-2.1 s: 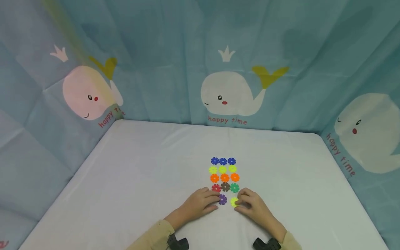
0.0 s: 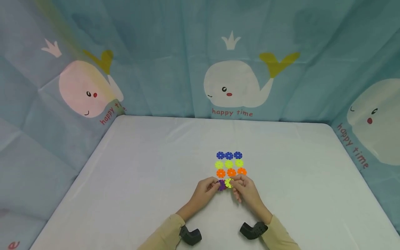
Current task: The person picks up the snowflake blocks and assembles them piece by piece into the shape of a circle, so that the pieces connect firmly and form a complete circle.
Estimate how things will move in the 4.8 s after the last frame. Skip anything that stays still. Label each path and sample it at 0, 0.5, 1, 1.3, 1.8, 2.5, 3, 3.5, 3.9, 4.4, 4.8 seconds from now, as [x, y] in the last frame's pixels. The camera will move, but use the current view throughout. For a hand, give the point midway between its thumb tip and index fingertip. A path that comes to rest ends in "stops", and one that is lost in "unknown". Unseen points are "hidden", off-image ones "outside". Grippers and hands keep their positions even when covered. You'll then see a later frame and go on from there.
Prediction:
purple snowflake block: [222, 185] [222, 187] [223, 189] [223, 191] [217, 188] [217, 185] [217, 185] [218, 185] [218, 187] [215, 193] [209, 193]
yellow snowflake block: [229, 183] [229, 186] [229, 188] [229, 190] [224, 184] [223, 182] [223, 182] [223, 185] [223, 186] [221, 187] [212, 184]
red snowflake block: [223, 183] [223, 183] [223, 183] [223, 183] [223, 183] [227, 186] [232, 180] [231, 184] [231, 185] [226, 181] [218, 178]
right hand: [227, 183] [226, 184] [226, 186] [225, 188] [223, 185] [220, 188] [230, 178] [226, 182] [226, 184] [224, 182] [217, 177]

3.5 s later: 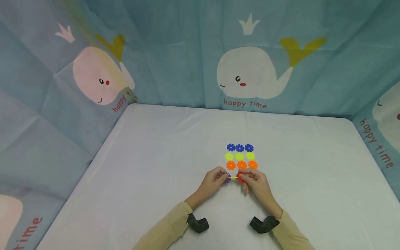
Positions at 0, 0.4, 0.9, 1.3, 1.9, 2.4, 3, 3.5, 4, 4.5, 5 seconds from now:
purple snowflake block: [227, 178] [228, 180] [225, 186] [218, 186] [218, 183] [218, 182] [218, 186] stops
yellow snowflake block: [233, 178] [233, 180] [231, 180] [222, 177] [221, 175] [221, 173] [220, 176] stops
red snowflake block: [241, 178] [241, 179] [236, 175] [227, 171] [224, 168] [223, 167] [224, 170] stops
yellow snowflake block: [229, 156] [229, 156] [229, 156] [229, 156] [229, 156] [229, 156] [229, 156] [229, 156] [228, 161] [231, 165] [231, 167]
left hand: [225, 178] [225, 180] [226, 178] [222, 174] [218, 171] stops
right hand: [237, 175] [236, 177] [234, 175] [227, 170] [226, 171] [227, 168] [229, 172] [228, 168] [225, 164] [226, 167] [224, 169]

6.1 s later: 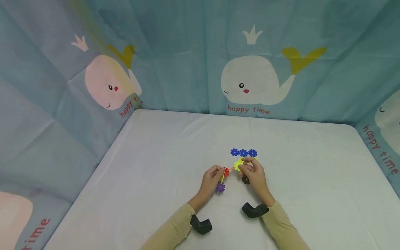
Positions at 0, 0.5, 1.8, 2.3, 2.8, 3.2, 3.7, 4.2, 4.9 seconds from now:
purple snowflake block: [221, 187] [220, 188] [220, 189] [219, 189] [219, 190] [219, 190] [227, 203] stops
yellow snowflake block: [223, 179] [222, 181] [223, 182] [222, 181] [222, 182] [224, 188] [226, 196] stops
red snowflake block: [226, 172] [226, 174] [226, 176] [226, 176] [226, 177] [227, 176] [225, 188] stops
orange snowflake block: [231, 169] [231, 172] [232, 175] [232, 173] [232, 176] [232, 174] [228, 180] stops
yellow snowflake block: [238, 165] [237, 169] [238, 174] [238, 173] [238, 174] [237, 174] [231, 173] stops
right hand: [237, 164] [236, 165] [234, 169] [235, 170] [234, 173] [234, 171] [229, 174] [242, 173] [229, 151]

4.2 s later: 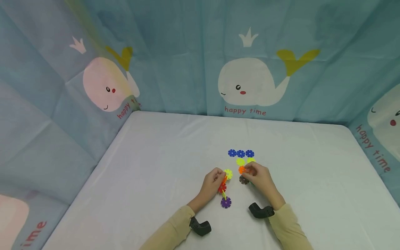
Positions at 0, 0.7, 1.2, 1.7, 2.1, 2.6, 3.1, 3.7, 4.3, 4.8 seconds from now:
blue snowflake block: [232, 153] [230, 151] [232, 165] [235, 170] [235, 174] [230, 168] stops
brown snowflake block: [244, 180] [244, 180] [244, 180] [244, 180] [244, 180] [244, 180] [244, 178] [244, 177] [237, 174] [235, 174]
right hand: [239, 173] [226, 152] [229, 167] [229, 173] [230, 177] [231, 170] [236, 180] [239, 181] [233, 175] [233, 173]

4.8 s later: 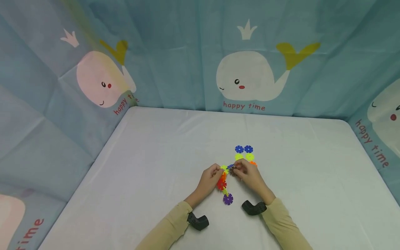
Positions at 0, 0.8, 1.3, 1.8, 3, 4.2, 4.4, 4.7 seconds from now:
brown snowflake block: [233, 170] [234, 169] [238, 166] stops
right hand: [231, 170] [231, 168] [235, 164] [237, 163] [238, 163] [236, 166] stops

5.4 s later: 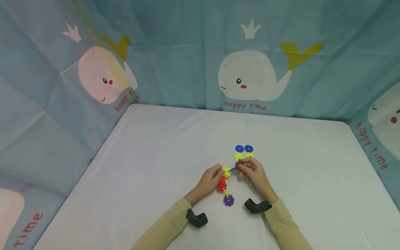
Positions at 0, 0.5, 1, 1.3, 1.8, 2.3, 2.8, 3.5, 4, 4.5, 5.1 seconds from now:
purple snowflake block: [229, 200] [227, 201] [224, 204] [227, 210] [234, 206] [236, 199] [235, 201] [230, 204] [227, 206] [228, 208] [238, 205]
yellow snowflake block: [226, 193] [224, 194] [222, 196] [224, 202] [229, 201] [230, 194] [230, 195] [225, 197] [223, 199] [224, 201] [232, 200]
red snowflake block: [222, 187] [221, 187] [219, 189] [220, 195] [223, 196] [224, 190] [224, 188] [220, 189] [218, 191] [219, 194] [225, 194]
orange snowflake block: [224, 179] [223, 180] [222, 181] [222, 187] [222, 188] [221, 183] [224, 181] [220, 181] [219, 183] [219, 186] [223, 187]
yellow snowflake block: [226, 172] [226, 172] [225, 175] [224, 180] [220, 181] [218, 176] [222, 174] [220, 175] [219, 177] [219, 179] [221, 179]
blue snowflake block: [233, 169] [232, 170] [231, 173] [229, 175] [222, 173] [219, 169] [226, 167] [223, 169] [223, 170] stops
brown snowflake block: [239, 165] [239, 166] [237, 170] [234, 170] [225, 166] [221, 161] [229, 160] [228, 163] stops
green snowflake block: hidden hidden hidden hidden hidden [248, 171] [237, 159] [236, 163] [234, 165] [234, 168] [234, 164]
left hand: [221, 175] [220, 175] [220, 177] [222, 175] [219, 171] [215, 166] [223, 164] [222, 166] stops
right hand: [237, 165] [236, 167] [236, 170] [231, 168] [234, 167] [244, 172] [235, 160] [234, 165] [232, 168] [232, 170] [237, 165]

